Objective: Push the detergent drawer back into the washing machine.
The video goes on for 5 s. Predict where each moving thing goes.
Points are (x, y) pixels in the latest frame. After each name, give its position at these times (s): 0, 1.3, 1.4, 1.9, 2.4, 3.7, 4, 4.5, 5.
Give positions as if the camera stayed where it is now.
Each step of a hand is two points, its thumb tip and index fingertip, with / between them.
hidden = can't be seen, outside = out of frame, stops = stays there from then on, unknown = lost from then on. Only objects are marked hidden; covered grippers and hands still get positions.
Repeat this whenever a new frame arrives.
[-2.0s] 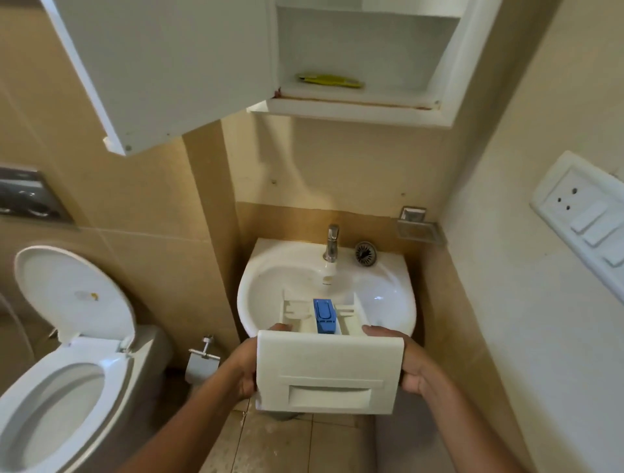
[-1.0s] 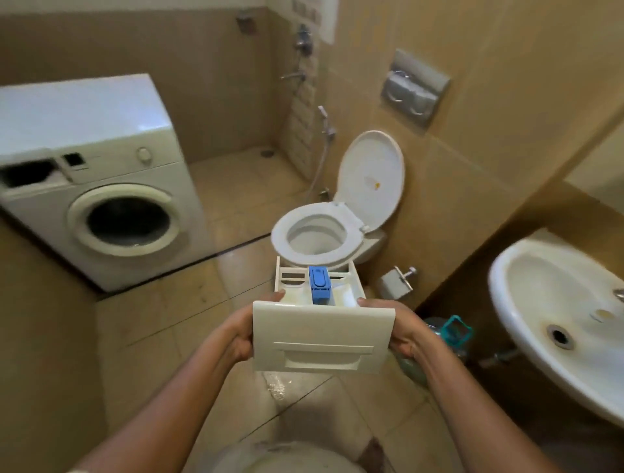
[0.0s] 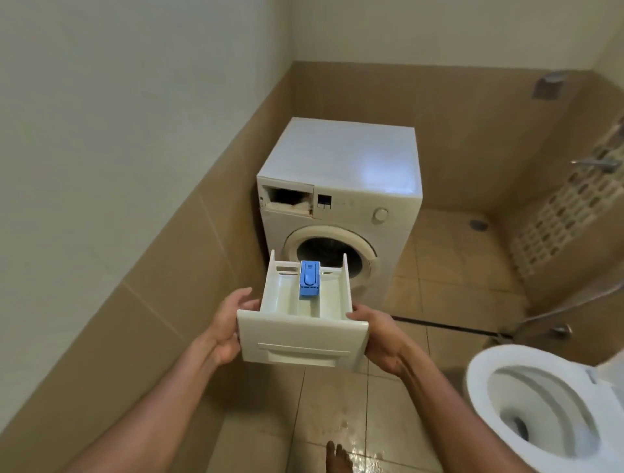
white detergent drawer: (305, 322) (273, 203) (273, 204) (273, 200) (275, 199) (272, 188) (274, 185) (280, 176) (280, 175)
left hand: (252, 292)/(275, 308) (256, 209)/(256, 211) (256, 208)/(256, 212) (257, 203)/(257, 207) (244, 202)/(250, 214) (270, 198)/(268, 206) (273, 194)/(269, 205) (279, 181)/(278, 189) (280, 178)/(280, 187)
right hand: (345, 318)/(337, 305) (301, 213)/(300, 214) (301, 214)/(301, 217) (302, 211)/(302, 212) (308, 206)/(311, 210) (280, 198)/(279, 210) (282, 194)/(280, 205) (289, 182)/(287, 195) (289, 180)/(285, 192)

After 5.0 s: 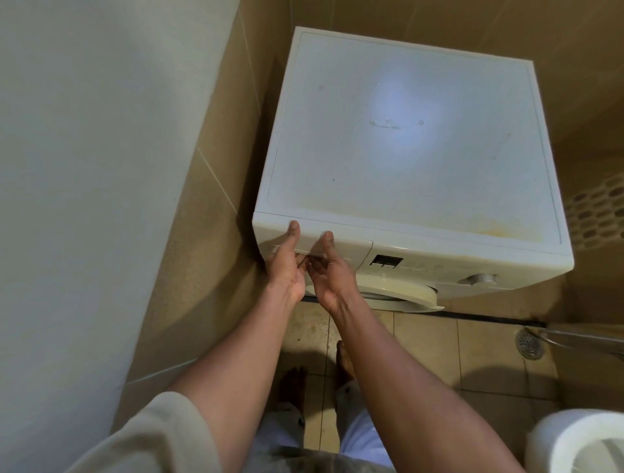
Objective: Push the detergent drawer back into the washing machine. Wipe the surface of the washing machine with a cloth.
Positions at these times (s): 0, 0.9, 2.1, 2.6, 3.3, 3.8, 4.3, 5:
white detergent drawer: (311, 243) (305, 282) (307, 279) (311, 240) (330, 252) stops
left hand: (303, 225)/(301, 232) (292, 283)/(292, 283) (292, 283)/(291, 284) (302, 224)/(301, 233) (393, 303)/(397, 292) outside unknown
right hand: (324, 235)/(312, 246) (319, 295)/(312, 294) (316, 299)/(308, 299) (320, 239)/(315, 252) (419, 317)/(429, 301) outside unknown

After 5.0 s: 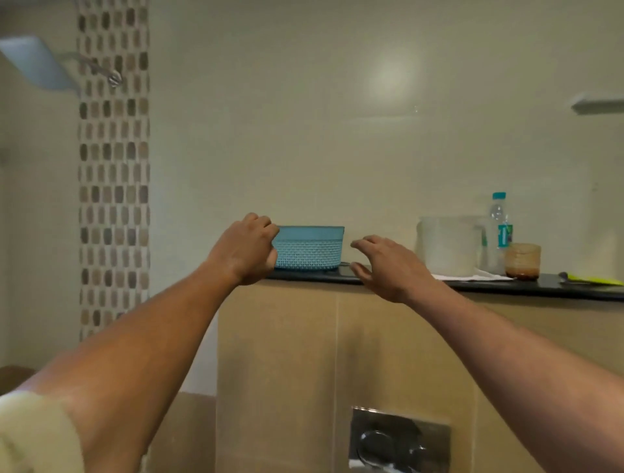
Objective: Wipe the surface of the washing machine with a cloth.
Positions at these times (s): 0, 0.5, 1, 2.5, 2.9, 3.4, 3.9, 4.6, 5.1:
left hand: (273, 245)/(273, 231) (287, 237)/(245, 221) (281, 227)/(272, 228) unknown
right hand: (351, 262)/(350, 240) (314, 250)/(352, 219) (308, 250)/(336, 218) unknown

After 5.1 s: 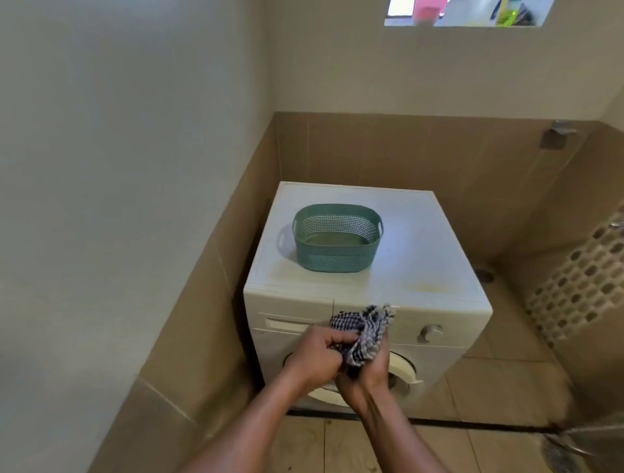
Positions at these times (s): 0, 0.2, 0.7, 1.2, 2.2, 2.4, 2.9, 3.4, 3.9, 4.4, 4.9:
black and white checkered cloth: (363, 334) (341, 350) (313, 325) (264, 306) (288, 331) (272, 329) (285, 336) (253, 295) (259, 333) (335, 310) (367, 322)
left hand: (342, 361)/(368, 336) (302, 344)/(318, 337) (256, 303)/(259, 285) (250, 294)/(259, 280) (254, 298)/(262, 295) (254, 297)/(261, 297) (248, 295)/(261, 289) (229, 295)/(255, 282) (247, 324)/(240, 302) (286, 345)/(285, 321) (324, 358)/(324, 337)
right hand: (379, 322)/(344, 318) (371, 344)/(344, 326) (295, 333)/(320, 316) (242, 327)/(244, 305) (264, 347)/(284, 324) (264, 348)/(279, 323) (283, 351)/(288, 329) (237, 315)/(239, 289) (267, 346)/(248, 331) (326, 321)/(344, 303) (360, 333)/(378, 315)

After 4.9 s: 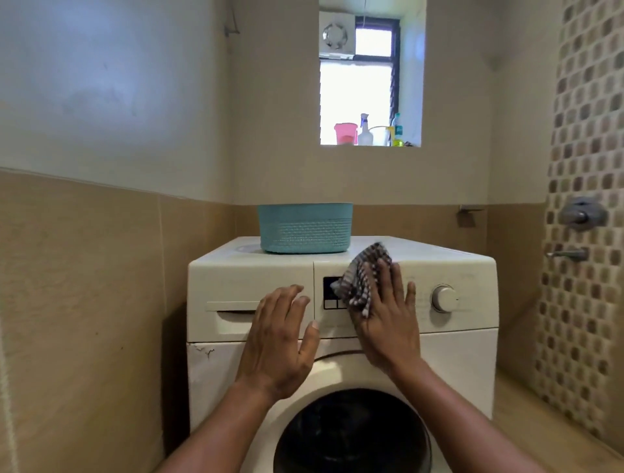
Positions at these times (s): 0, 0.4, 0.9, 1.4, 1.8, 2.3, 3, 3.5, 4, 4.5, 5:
black and white checkered cloth: (362, 278) (395, 306) (484, 313) (443, 254) (273, 250) (219, 342) (363, 61) (343, 69) (303, 183) (305, 218) (305, 219)
left hand: (313, 324)/(308, 305) (365, 347)/(360, 323) (413, 318)/(411, 280) (380, 297)/(374, 273) (248, 233)/(255, 244) (174, 290)/(185, 299) (312, 64)/(311, 90) (327, 84)/(317, 99) (292, 188)/(289, 193) (278, 219)/(285, 230) (266, 205)/(256, 208)
right hand: (356, 302)/(372, 266) (392, 336)/(399, 293) (460, 328)/(493, 305) (438, 260)/(446, 243) (249, 290)/(254, 254) (246, 358)/(219, 354) (367, 74)/(354, 87) (350, 70)/(349, 112) (311, 191)/(318, 199) (319, 223)/(318, 230) (346, 203)/(354, 208)

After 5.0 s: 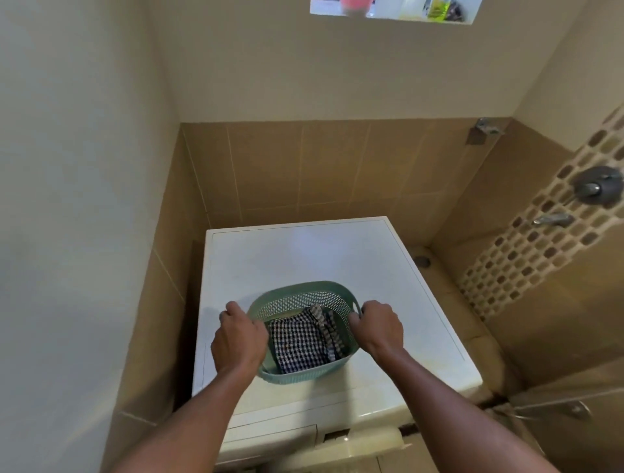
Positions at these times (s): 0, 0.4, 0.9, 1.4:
teal plastic basket: (304, 332) (407, 322) outside hidden
left hand: (253, 318)/(240, 313) (351, 287)/(344, 286) outside unknown
right hand: (355, 312)/(363, 323) (472, 324)/(472, 338) outside unknown

